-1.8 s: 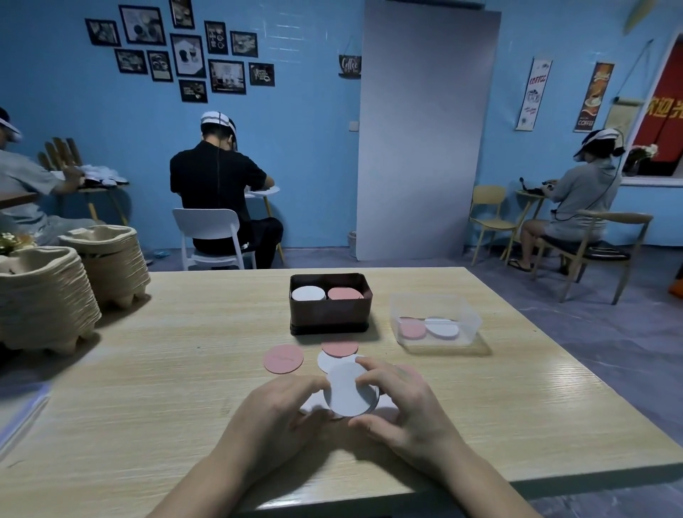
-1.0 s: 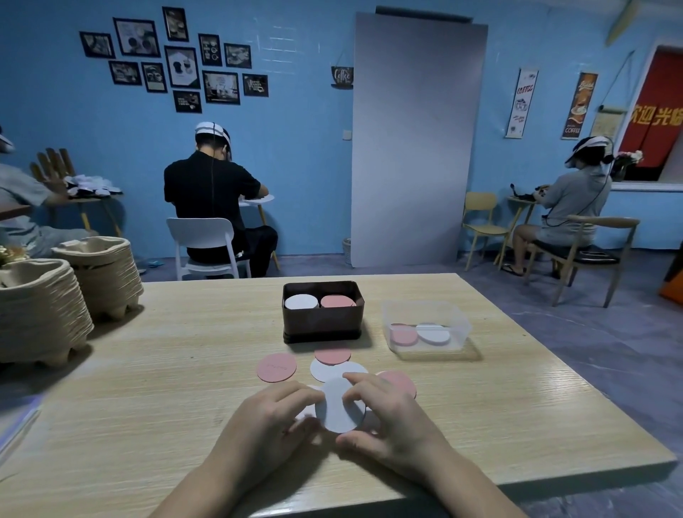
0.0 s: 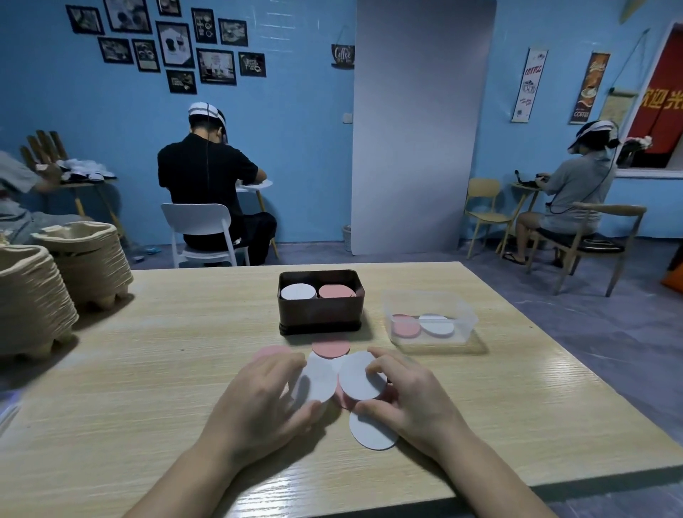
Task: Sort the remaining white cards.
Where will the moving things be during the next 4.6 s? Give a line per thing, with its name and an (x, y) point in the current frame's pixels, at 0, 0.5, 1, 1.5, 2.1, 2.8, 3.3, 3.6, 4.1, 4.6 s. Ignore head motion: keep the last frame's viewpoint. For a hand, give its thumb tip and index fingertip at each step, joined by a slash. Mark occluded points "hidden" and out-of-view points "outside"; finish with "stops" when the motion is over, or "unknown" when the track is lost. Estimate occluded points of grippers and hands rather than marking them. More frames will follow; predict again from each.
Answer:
stack of round cards: (362, 376) (321, 386) (330, 379) (337, 383) (395, 373) (371, 366) (362, 377) (369, 367) (368, 371) (413, 387)
white round card: (313, 382) (320, 384) (330, 376) (337, 381) (395, 371) (371, 364) hidden hidden hidden hidden
pink round card: (345, 397) hidden hidden hidden (355, 387) (339, 360) (359, 375) (367, 366) (368, 370) (413, 385)
left hand: (317, 404)/(306, 372) (323, 405)/(308, 376) (309, 401)/(307, 377) (315, 403)/(313, 373) (353, 404)/(356, 365) (339, 379)/(329, 344) (358, 396)/(349, 361) (342, 384)/(345, 355) (338, 383)/(337, 366) (378, 435)/(369, 399)
right hand: (359, 407)/(374, 381) (318, 411)/(323, 367) (333, 407)/(340, 379) (334, 412)/(353, 388) (391, 405)/(410, 382) (365, 393)/(382, 371) (358, 403)/(371, 376) (365, 392)/(379, 367) (364, 397)/(381, 376) (411, 419)/(427, 393)

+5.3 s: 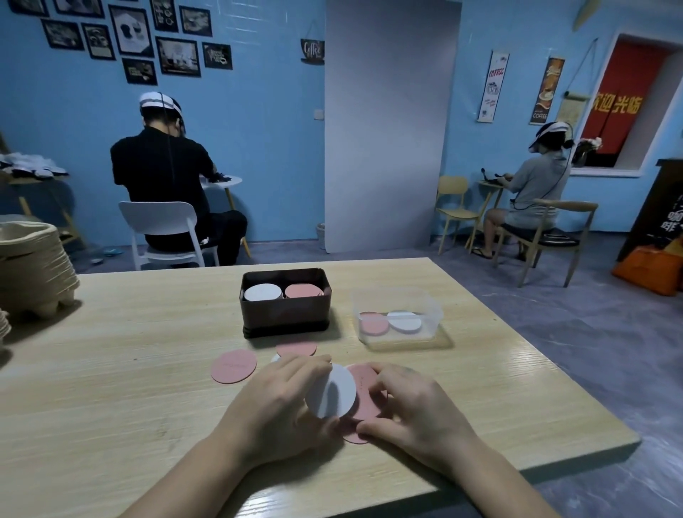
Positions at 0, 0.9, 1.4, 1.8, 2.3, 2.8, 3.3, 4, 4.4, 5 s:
stack of round cards: (362, 393) (346, 389) (347, 389) (353, 389) (391, 389) (397, 389) (356, 386) (354, 388) (354, 389) (399, 373)
white round card: (330, 391) (346, 387) (347, 389) (352, 388) (388, 387) (395, 387) (359, 386) hidden hidden hidden
pink round card: (356, 431) (356, 431) (356, 431) (356, 431) (356, 431) (346, 408) (341, 382) (355, 383) (357, 384) (407, 368)
left hand: (337, 421)/(325, 374) (315, 408)/(326, 376) (309, 409)/(330, 374) (317, 409)/(334, 374) (356, 432)/(354, 386) (340, 433)/(336, 382) (339, 412)/(331, 371) (335, 417)/(336, 384) (339, 411)/(339, 380) (370, 398)/(362, 356)
right hand: (358, 429)/(375, 395) (341, 423)/(366, 393) (341, 424)/(361, 389) (343, 417)/(368, 390) (384, 422)/(405, 391) (390, 422)/(411, 392) (343, 419)/(368, 374) (344, 421)/(364, 388) (344, 423)/(361, 390) (389, 403)/(411, 377)

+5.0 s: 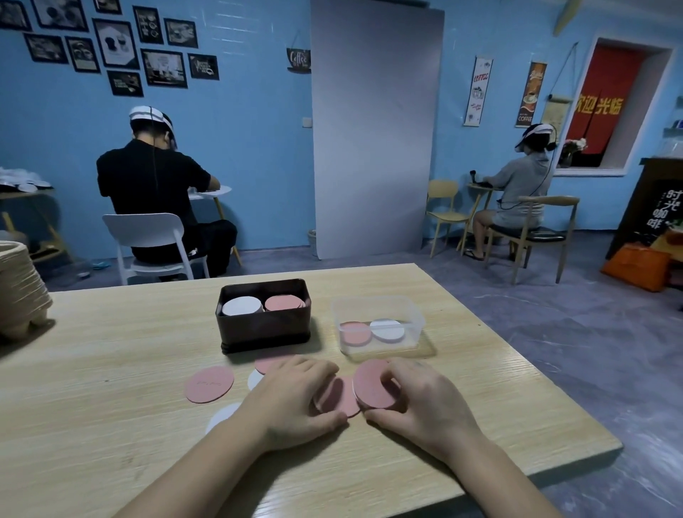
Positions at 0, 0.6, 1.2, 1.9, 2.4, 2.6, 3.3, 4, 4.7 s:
stack of round cards: (377, 386) (370, 384) (328, 390) (332, 390) (371, 386) (373, 385) (326, 381) (287, 387) (285, 388)
pink round card: (340, 396) (308, 380) (325, 388) (332, 388) (372, 384) (373, 384) (328, 380) hidden hidden
white round card: hidden (336, 398) (336, 398) (336, 398) (336, 398) (335, 397) (294, 376) (288, 386) (286, 386)
left hand: (347, 413)/(340, 369) (310, 406)/(305, 368) (331, 420)/(315, 388) (315, 411)/(309, 393) (325, 416)/(323, 392) (339, 413)/(336, 376) (295, 399)/(277, 378) (281, 411)/(282, 377) (273, 408)/(280, 374)
right hand: (367, 418)/(389, 389) (360, 413)/(381, 388) (322, 419)/(337, 385) (323, 423)/(348, 393) (363, 415)/(387, 388) (364, 416)/(388, 388) (325, 413)/(325, 379) (286, 412)/(303, 384) (293, 415)/(293, 382)

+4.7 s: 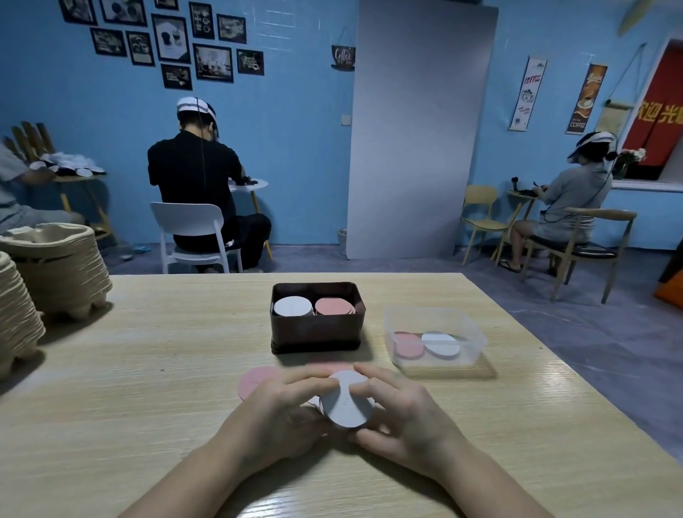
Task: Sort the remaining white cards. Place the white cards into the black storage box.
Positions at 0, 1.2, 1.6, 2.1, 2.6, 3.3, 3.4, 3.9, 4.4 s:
stack of round cards: (347, 401) (343, 297) (332, 294) (333, 302) stops
white round card: (347, 398) (342, 290) (332, 288) (333, 297) stops
white round card: (286, 419) (286, 419) (286, 419) (286, 419) (286, 419) (286, 419) (286, 419) (292, 431) (287, 406)
left hand: (329, 418)/(342, 385) (300, 319)/(299, 311) (295, 315)/(296, 313) (295, 318)/(294, 316) (293, 318)/(293, 312) (302, 410)/(301, 400) (302, 411)/(301, 403) (299, 441)/(296, 407) (296, 438)/(288, 385)
right hand: (353, 429)/(353, 394) (346, 312)/(349, 288) (330, 307)/(336, 284) (328, 310)/(337, 294) (331, 301)/(335, 296) (334, 424)/(355, 399) (333, 419)/(356, 403) (340, 420)/(364, 404) (337, 422)/(362, 403)

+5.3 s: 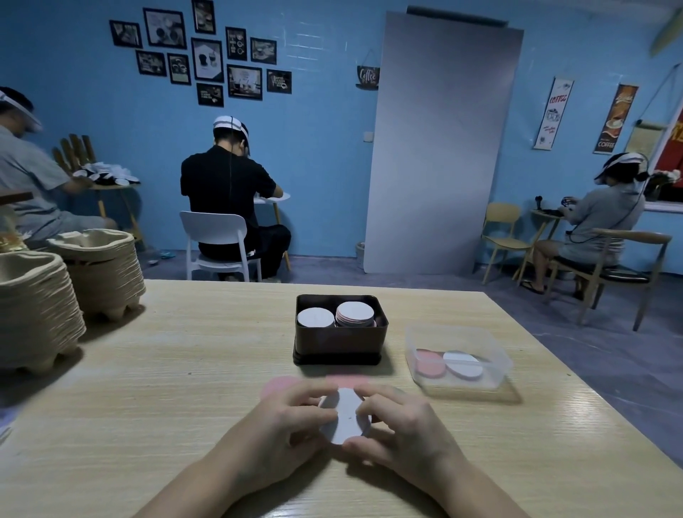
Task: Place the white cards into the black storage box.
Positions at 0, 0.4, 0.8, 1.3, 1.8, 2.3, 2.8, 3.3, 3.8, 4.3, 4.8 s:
white round card: (344, 415) (343, 410) (365, 397) (377, 397) (374, 402) (365, 397) hidden hidden hidden hidden hidden
pink round card: (347, 380) (347, 380) (341, 386) (333, 393) (323, 398) (331, 388) (358, 391) (355, 404) (352, 398) (352, 401) hidden
white round card: (329, 400) (329, 400) (329, 400) (329, 400) (329, 400) (329, 400) (329, 400) (329, 400) (308, 417) (310, 395) (333, 399)
left hand: (323, 434)/(336, 421) (324, 432)/(334, 417) (347, 419)/(350, 388) (340, 413)/(328, 408) (333, 416)/(322, 386) (332, 409)/(321, 393) (341, 417)/(338, 390) (331, 419)/(336, 397) (306, 437)/(306, 395) (308, 422)/(296, 383) (313, 424)/(313, 401)
right hand: (346, 441)/(368, 424) (343, 444)/(363, 423) (369, 427)/(387, 411) (379, 423)/(390, 404) (373, 426)/(384, 406) (360, 424)/(368, 390) (362, 421)/(367, 392) (349, 436)/(364, 410) (347, 425)/(351, 386) (344, 430)/(350, 379) (338, 428)/(347, 403)

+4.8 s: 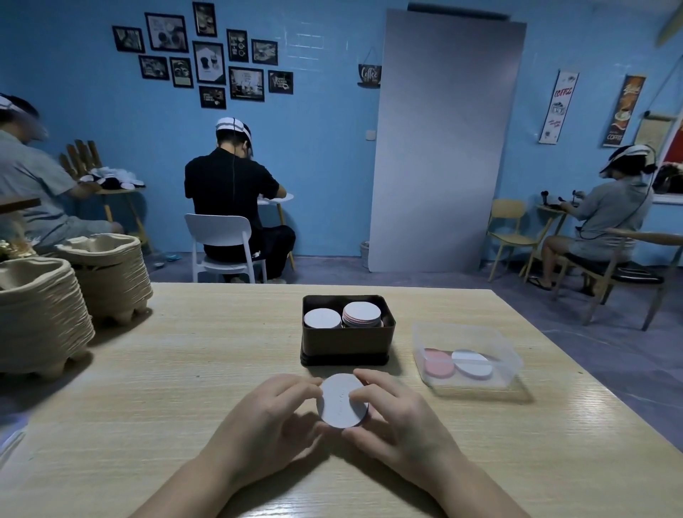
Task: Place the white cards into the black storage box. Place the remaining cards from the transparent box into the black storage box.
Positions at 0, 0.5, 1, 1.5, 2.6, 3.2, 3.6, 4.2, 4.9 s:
white round card: (341, 401) (341, 402) (326, 393) (332, 397) hidden hidden hidden hidden hidden
pink round card: (285, 388) (285, 388) (281, 392) (288, 386) (333, 394) (337, 366) (337, 298) (321, 309) (327, 312)
left hand: (322, 426)/(321, 403) (317, 422)/(321, 411) (289, 412)/(288, 387) (295, 407)/(278, 394) (311, 417)/(319, 392) (318, 391)/(325, 360) (304, 341)/(310, 330) (303, 339)/(309, 329) (379, 368)/(380, 373)
right hand: (347, 430)/(355, 404) (340, 437)/(347, 407) (331, 420)/(341, 393) (339, 432)/(354, 406) (331, 424)/(347, 402) (336, 395)/(350, 376) (338, 319)/(351, 308) (318, 326)/(326, 308) (455, 364)/(454, 378)

